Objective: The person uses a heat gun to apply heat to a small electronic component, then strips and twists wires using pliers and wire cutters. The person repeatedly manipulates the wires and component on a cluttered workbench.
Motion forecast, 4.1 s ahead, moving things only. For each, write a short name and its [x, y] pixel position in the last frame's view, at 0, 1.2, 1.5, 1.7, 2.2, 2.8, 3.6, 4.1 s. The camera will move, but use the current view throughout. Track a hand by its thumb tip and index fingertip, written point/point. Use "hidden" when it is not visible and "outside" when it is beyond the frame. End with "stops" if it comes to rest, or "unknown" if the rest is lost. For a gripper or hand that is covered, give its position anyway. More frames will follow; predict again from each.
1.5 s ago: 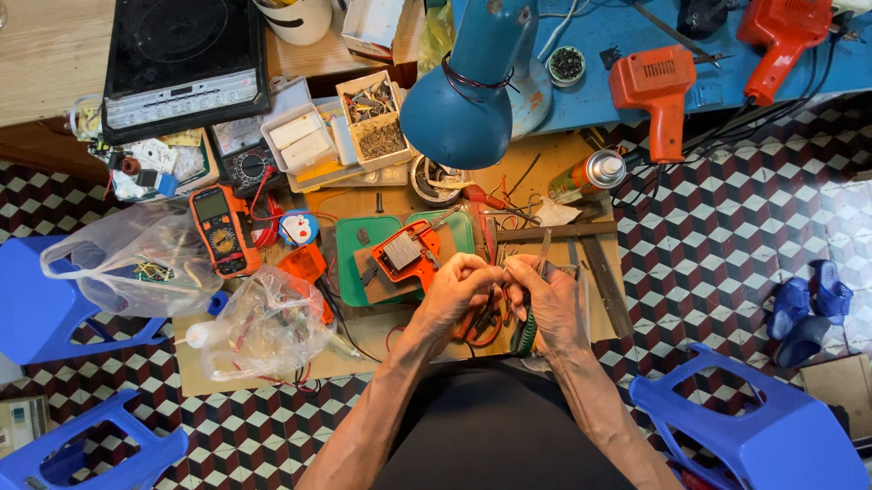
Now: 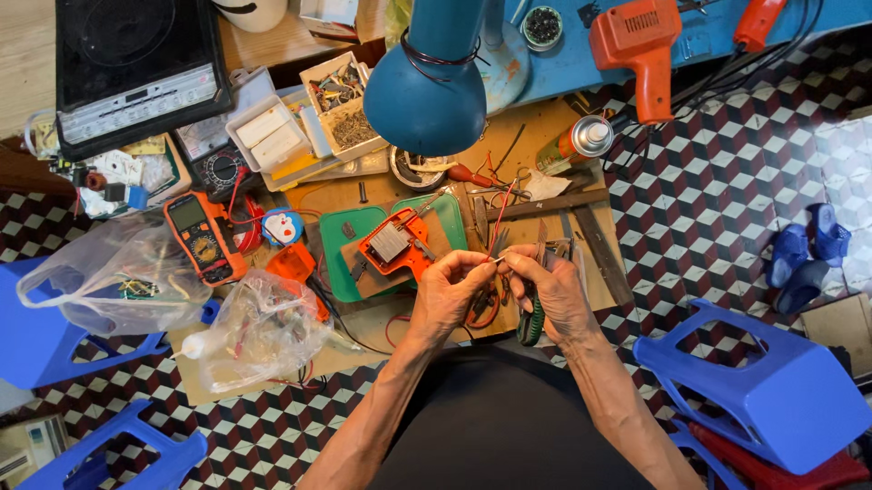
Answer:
thin red wire: [492, 256] [457, 273] [458, 269] [457, 264] [442, 262] [440, 257] [449, 234] [454, 234]
green-handled knife: [535, 299] [475, 326] [553, 295] [514, 265] stops
yellow-handled pliers: hidden [538, 302] [538, 302] [538, 302] [557, 273] [587, 273] [486, 254] [486, 255]
left hand: [487, 268]/[489, 266] [452, 276]/[457, 273] [455, 274]/[459, 272] [452, 271]/[456, 270] [436, 269]/[441, 270] [436, 254]/[440, 256] [447, 242]/[448, 242] [449, 243]/[451, 244]
right hand: [516, 259]/[506, 259] [501, 263]/[497, 267] [560, 282]/[558, 264] [588, 290]/[587, 286] [544, 300]/[554, 287] [593, 296]/[599, 286] [471, 271]/[469, 269] [470, 263]/[469, 262]

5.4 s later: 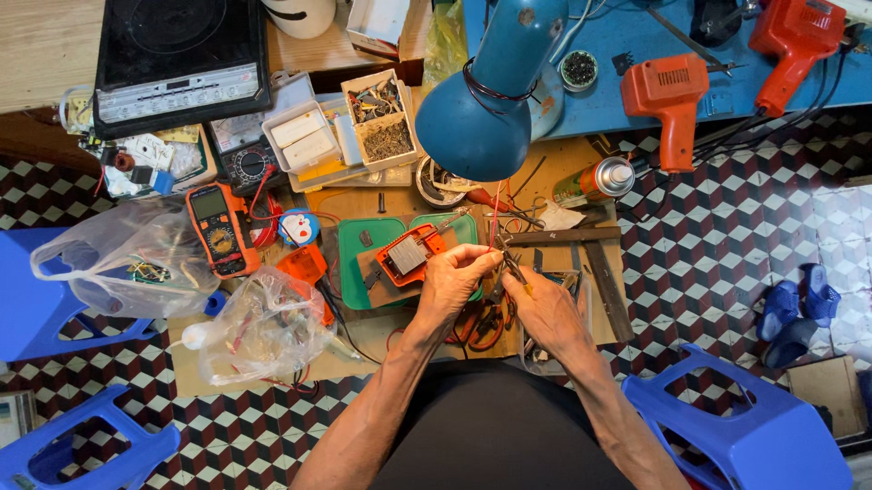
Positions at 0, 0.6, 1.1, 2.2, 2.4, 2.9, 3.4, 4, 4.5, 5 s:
thin red wire: [493, 246] [476, 244] [470, 244] [468, 240] [468, 241] [470, 242] [475, 241] [482, 239] [497, 262] [472, 285]
yellow-handled pliers: [516, 274] [519, 266] [512, 272] [506, 267] [506, 268] [508, 269] [511, 271] [520, 268] [523, 293] [652, 292]
left hand: [496, 256]/[497, 256] [482, 253]/[488, 251] [476, 252]/[482, 248] [473, 249]/[479, 243] [473, 249]/[479, 243] [475, 251]/[481, 247] [481, 250]/[487, 246] [490, 248]/[495, 248] [505, 268]/[502, 274] [477, 291]/[476, 298]
right hand: [509, 276]/[514, 287] [516, 278]/[525, 260] [502, 283]/[515, 252] [492, 281]/[507, 252] [494, 282]/[508, 254] [495, 281]/[507, 260] [506, 281]/[515, 270] [512, 280]/[524, 270] [514, 294]/[515, 292] [617, 283]/[611, 305]

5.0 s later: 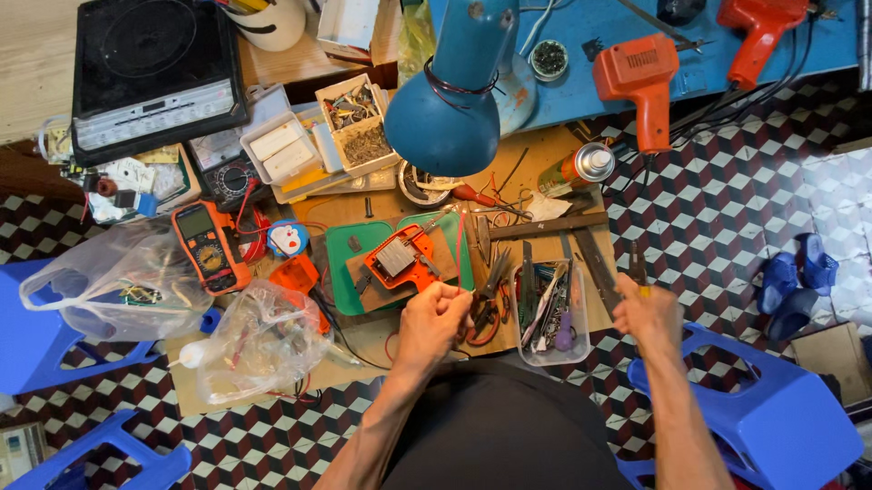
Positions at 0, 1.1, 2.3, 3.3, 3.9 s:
thin red wire: [461, 286] [478, 272] [468, 244] [476, 248] [469, 245]
yellow-handled pliers: [640, 278] [544, 333] stops
left hand: [466, 291]/[465, 298] [480, 276]/[488, 287] [466, 247]/[470, 257] [470, 252]/[470, 255] [471, 254]/[473, 261]
right hand: [606, 271]/[602, 293] [500, 284]/[497, 271] [482, 253]/[480, 244] [493, 250]/[490, 255] [483, 255]/[478, 242]

